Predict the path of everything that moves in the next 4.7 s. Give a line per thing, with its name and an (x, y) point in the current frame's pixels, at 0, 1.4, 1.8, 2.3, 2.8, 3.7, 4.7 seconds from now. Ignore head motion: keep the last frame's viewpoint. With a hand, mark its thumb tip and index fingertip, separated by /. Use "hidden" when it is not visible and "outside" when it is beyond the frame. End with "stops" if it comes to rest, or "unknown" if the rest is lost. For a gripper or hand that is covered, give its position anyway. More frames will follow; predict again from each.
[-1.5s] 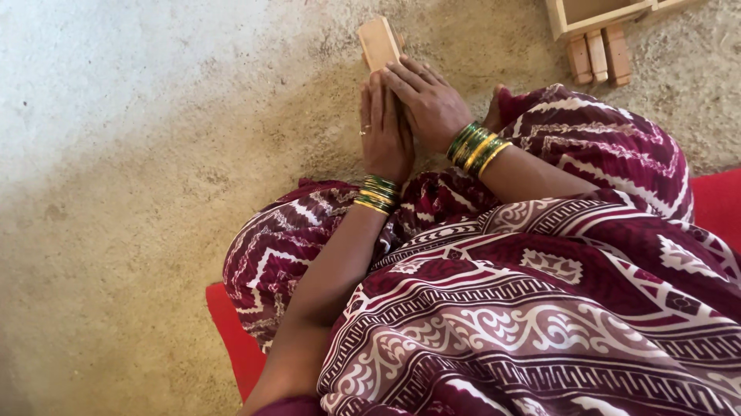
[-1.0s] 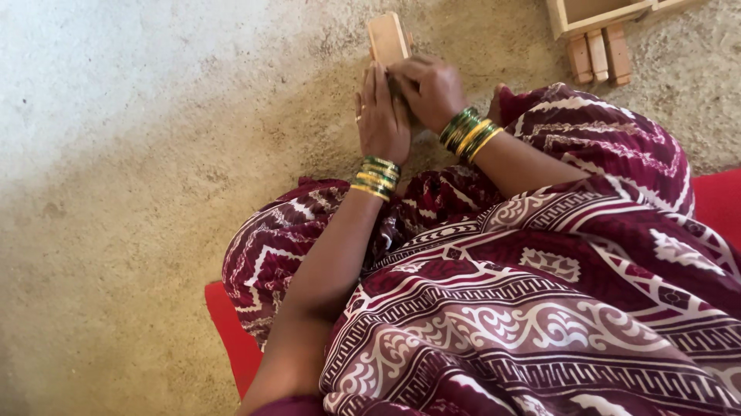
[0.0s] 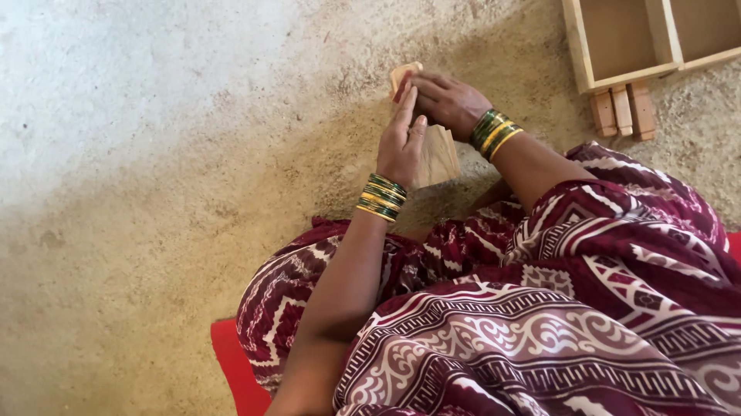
wooden toy tractor: (424, 125) (431, 124) (434, 123) (436, 123) (438, 125) (443, 123) (445, 123)
small piece of red sandpaper: (403, 87) hidden (428, 79) hidden hidden (427, 88) (447, 73)
left hand: (425, 119)/(411, 85) (421, 114)/(399, 86) (422, 114)/(396, 84) (421, 114)/(404, 82) (426, 119)/(401, 82) (426, 122)/(404, 82) (430, 109)/(407, 79)
right hand: (424, 119)/(406, 89) (450, 112)/(421, 107) (453, 102)/(428, 93) (441, 108)/(405, 84) (417, 99)/(401, 78) (444, 116)/(425, 83) (446, 68)/(448, 70)

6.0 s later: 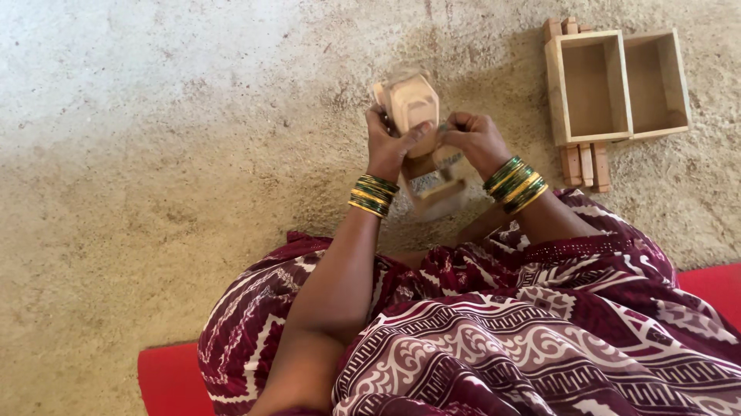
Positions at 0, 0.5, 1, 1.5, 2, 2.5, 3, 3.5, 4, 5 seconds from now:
wooden toy tractor: (421, 144) (429, 143) (430, 141) (433, 144) (444, 151) (435, 152) (438, 152) (429, 127) (438, 138) (397, 147)
small piece of red sandpaper: (446, 128) (425, 112) (440, 106) (436, 113) (439, 121) (463, 107) (462, 95) hidden hidden hidden
left hand: (425, 125)/(391, 104) (455, 149)/(418, 106) (456, 150)/(419, 106) (464, 165)/(430, 111) (467, 178)/(441, 109) (462, 140)/(429, 110) (449, 146)/(416, 85) (433, 146)/(414, 80) (427, 145)/(429, 102) (387, 139)/(374, 106)
right hand: (441, 134)/(440, 134) (445, 111)/(440, 115) (449, 112)/(442, 114) (448, 105)/(439, 108) (448, 108)/(432, 112) (472, 96)/(462, 106) (470, 94)/(455, 97) (458, 106)/(438, 72) (448, 95)/(440, 97) (440, 125)/(426, 120)

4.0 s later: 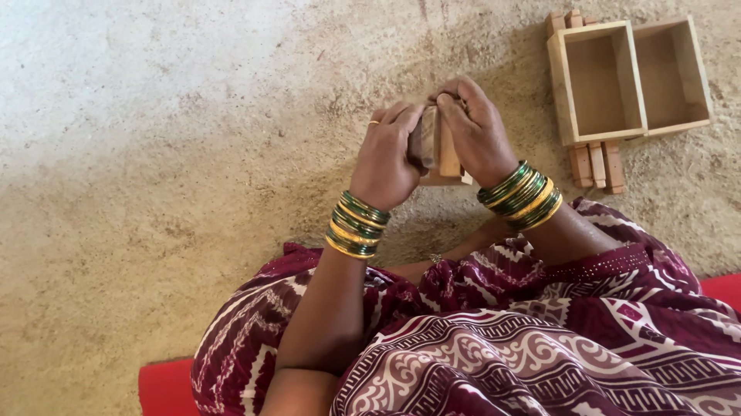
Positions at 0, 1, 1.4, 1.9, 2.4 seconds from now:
wooden toy tractor: (435, 144) (394, 154) (369, 165) (375, 164) (393, 155)
left hand: (424, 151)/(423, 106) (383, 146)/(368, 113) (350, 163)/(320, 153) (359, 158)/(360, 147) (396, 171)/(370, 125)
right hand: (444, 99)/(436, 101) (441, 129)/(425, 124) (393, 168)/(387, 170) (403, 148)/(402, 149) (426, 109)/(426, 109)

